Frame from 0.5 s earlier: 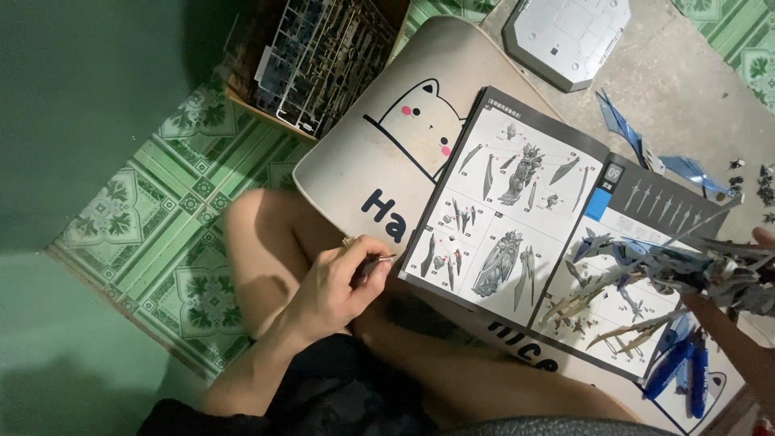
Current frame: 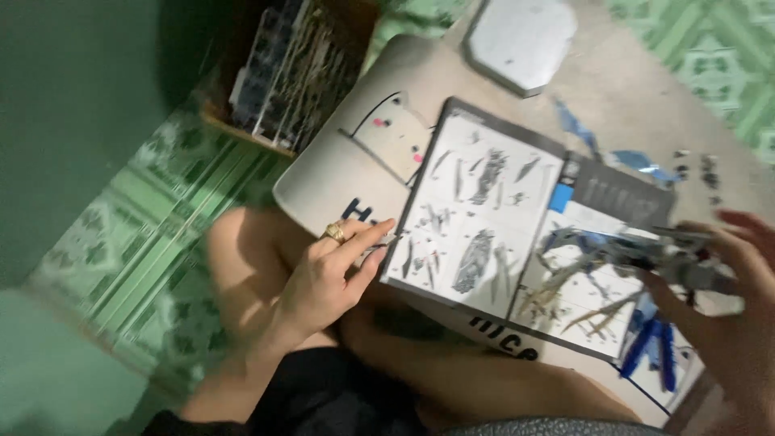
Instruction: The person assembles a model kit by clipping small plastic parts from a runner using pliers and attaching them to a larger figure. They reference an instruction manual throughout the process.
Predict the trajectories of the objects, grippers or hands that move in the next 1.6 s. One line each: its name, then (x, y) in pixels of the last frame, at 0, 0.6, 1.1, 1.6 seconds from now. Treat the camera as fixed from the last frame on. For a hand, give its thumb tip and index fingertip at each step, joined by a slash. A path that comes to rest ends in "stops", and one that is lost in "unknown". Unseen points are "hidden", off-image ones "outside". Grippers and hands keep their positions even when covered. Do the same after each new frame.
grey robot model figure: (654, 257) outside (718, 60) (719, 67)
slim blue and white model part: (373, 247) (436, 228) (450, 234) (452, 236)
left hand: (379, 255)/(393, 225) (469, 252)/(487, 229) (481, 261)/(497, 234) (482, 263)/(499, 236)
right hand: (652, 288)/(684, 223) (769, 195)/outside (711, 79)/(773, 18) (711, 91)/outside

